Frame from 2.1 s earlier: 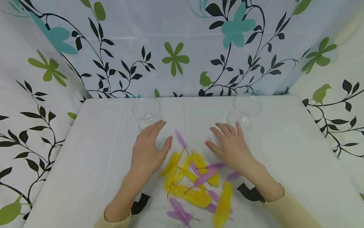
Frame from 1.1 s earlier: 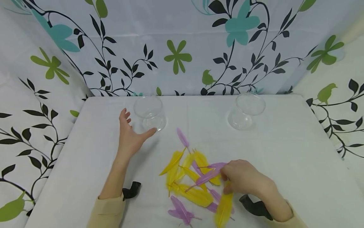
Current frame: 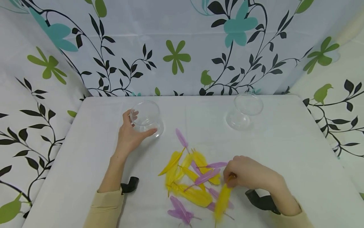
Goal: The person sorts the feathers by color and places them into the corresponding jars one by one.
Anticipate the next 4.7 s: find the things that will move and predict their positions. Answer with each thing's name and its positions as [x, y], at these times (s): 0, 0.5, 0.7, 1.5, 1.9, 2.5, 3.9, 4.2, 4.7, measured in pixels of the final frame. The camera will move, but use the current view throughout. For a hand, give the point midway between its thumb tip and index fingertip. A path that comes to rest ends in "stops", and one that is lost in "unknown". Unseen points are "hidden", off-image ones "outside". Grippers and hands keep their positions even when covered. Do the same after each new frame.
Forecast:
clear jar: [147, 119] [147, 122] [147, 125] stops
yellow feather: [222, 203] [209, 162] [202, 138] [152, 113] [145, 126] [152, 132] [155, 127] stops
left hand: [142, 120] [141, 122] [142, 124] [142, 127] stops
right hand: [223, 185] [218, 151] [213, 131] [165, 106] [150, 120] [149, 123] [191, 155] stops

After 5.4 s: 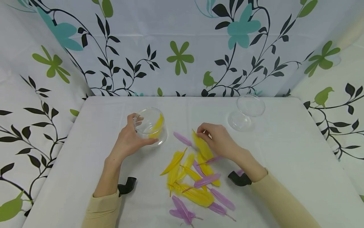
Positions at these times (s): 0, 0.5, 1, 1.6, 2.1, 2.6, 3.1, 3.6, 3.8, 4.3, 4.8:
yellow feather: [202, 146] [182, 116] [151, 111] [153, 128] [160, 130] stops
yellow feather: [208, 170] [208, 170] [208, 170] [208, 170] [208, 170] [208, 170] [208, 170] [211, 166] [212, 166] [212, 156] [206, 132]
right hand: [194, 135] [180, 105] [149, 99] [150, 120] [158, 117] [190, 126] [199, 152] [198, 157] [198, 157] [198, 147] [197, 127]

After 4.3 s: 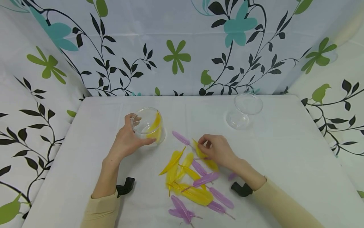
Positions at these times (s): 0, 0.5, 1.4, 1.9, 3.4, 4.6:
yellow feather: [205, 156] [198, 134] [148, 111] [148, 130] [154, 125] [153, 124]
yellow feather: [192, 174] [192, 174] [192, 174] [192, 174] [191, 172] [189, 135]
right hand: [195, 146] [195, 126] [155, 105] [148, 123] [189, 172] [188, 131]

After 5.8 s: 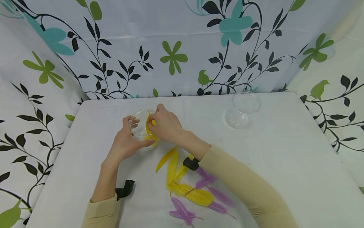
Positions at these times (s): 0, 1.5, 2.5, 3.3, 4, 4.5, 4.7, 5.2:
yellow feather: [182, 170] [183, 169] [184, 155] [160, 112] [147, 131] [151, 128] hidden hidden
right hand: [146, 124] [182, 160] [185, 147] [162, 105] [146, 126] [148, 123] [158, 122] [175, 142]

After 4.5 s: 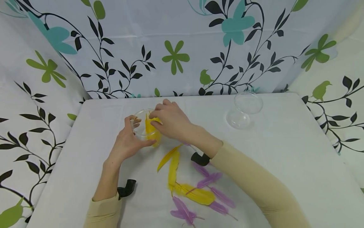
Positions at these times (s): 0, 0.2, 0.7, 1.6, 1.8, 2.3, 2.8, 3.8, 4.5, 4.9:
narrow yellow feather: [167, 157] [167, 157] [167, 157] [169, 150] [169, 144] [163, 116] [152, 125] hidden hidden hidden
yellow feather: [173, 170] [173, 170] [173, 170] [173, 170] [173, 170] [173, 170] [173, 170] [173, 170] [173, 172] [166, 163]
right hand: [149, 122] [160, 122] [177, 142] [180, 142] [181, 137] [175, 111] [153, 119] [167, 138] [173, 161] [173, 152]

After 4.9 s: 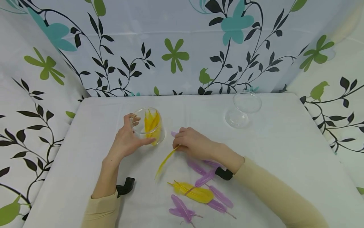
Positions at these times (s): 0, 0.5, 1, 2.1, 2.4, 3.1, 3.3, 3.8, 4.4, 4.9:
yellow feather: [165, 161] [160, 119] [150, 119] hidden hidden hidden hidden hidden hidden hidden
yellow feather: [197, 192] [197, 192] [197, 192] [197, 192] [197, 192] [197, 192] [185, 170] [186, 155] [156, 111] [154, 125]
yellow feather: [191, 193] [191, 193] [191, 193] [191, 193] [191, 193] [188, 191] [186, 187] [180, 178] stops
right hand: [172, 150] [167, 114] [155, 110] [160, 129] [170, 161] [175, 178] [174, 170] [168, 142] [156, 97] [147, 113]

